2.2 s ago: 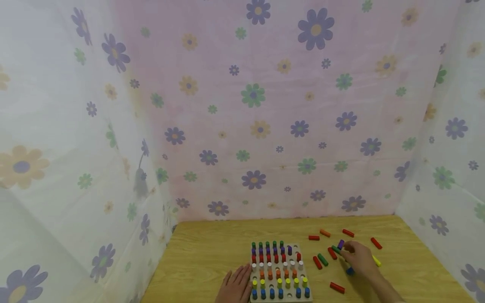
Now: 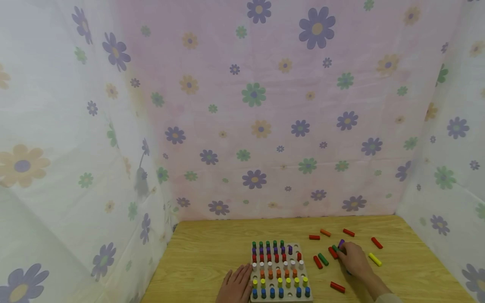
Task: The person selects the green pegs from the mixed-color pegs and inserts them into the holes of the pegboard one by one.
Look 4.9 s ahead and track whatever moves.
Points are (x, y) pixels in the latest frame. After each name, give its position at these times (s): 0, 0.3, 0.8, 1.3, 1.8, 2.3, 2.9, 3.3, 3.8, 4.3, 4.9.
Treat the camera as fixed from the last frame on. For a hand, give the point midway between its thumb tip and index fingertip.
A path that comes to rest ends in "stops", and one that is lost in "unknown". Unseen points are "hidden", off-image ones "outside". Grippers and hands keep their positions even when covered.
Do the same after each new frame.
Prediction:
green peg: (336, 249) (338, 243) (330, 240) (313, 240) (306, 243) (298, 241) (293, 241) (292, 243) stops
right hand: (332, 253) (333, 248) (325, 243) (310, 243) (300, 243) (292, 241) (287, 241) stops

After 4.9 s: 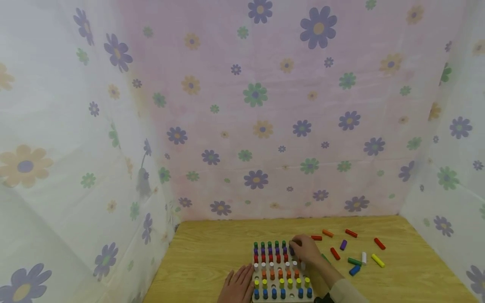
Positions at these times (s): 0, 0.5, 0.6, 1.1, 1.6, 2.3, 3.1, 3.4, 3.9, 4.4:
green peg: (355, 262) (355, 262) (355, 262) (355, 262) (355, 262) (355, 262) (346, 260) (346, 259) (346, 253) (344, 248)
right hand: (285, 243) (301, 245) (305, 246) (327, 251) (342, 256) (346, 260) (342, 261) (340, 261) (340, 256) (336, 252)

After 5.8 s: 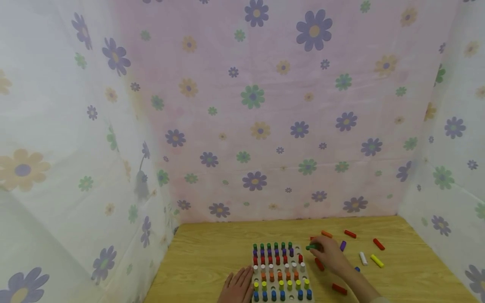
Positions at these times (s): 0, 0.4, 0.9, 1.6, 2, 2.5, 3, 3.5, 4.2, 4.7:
green peg: (312, 247) (308, 244) (301, 242) (299, 243) (298, 243) (297, 247) stops
right hand: (304, 249) (300, 245) (293, 244) (292, 246) (292, 247) (293, 249) (310, 250) (320, 259) (319, 267) (321, 263)

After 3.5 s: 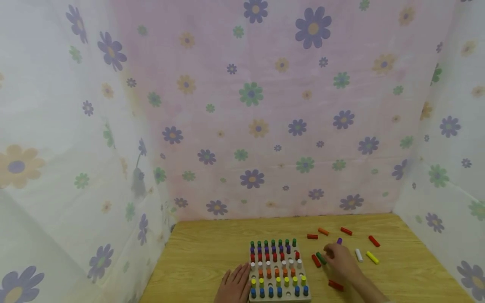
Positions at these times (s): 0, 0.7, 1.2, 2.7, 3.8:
green peg: (321, 258) (320, 256) (323, 253) (299, 248) hidden
right hand: (317, 254) (315, 262) (318, 258) (294, 246) unknown

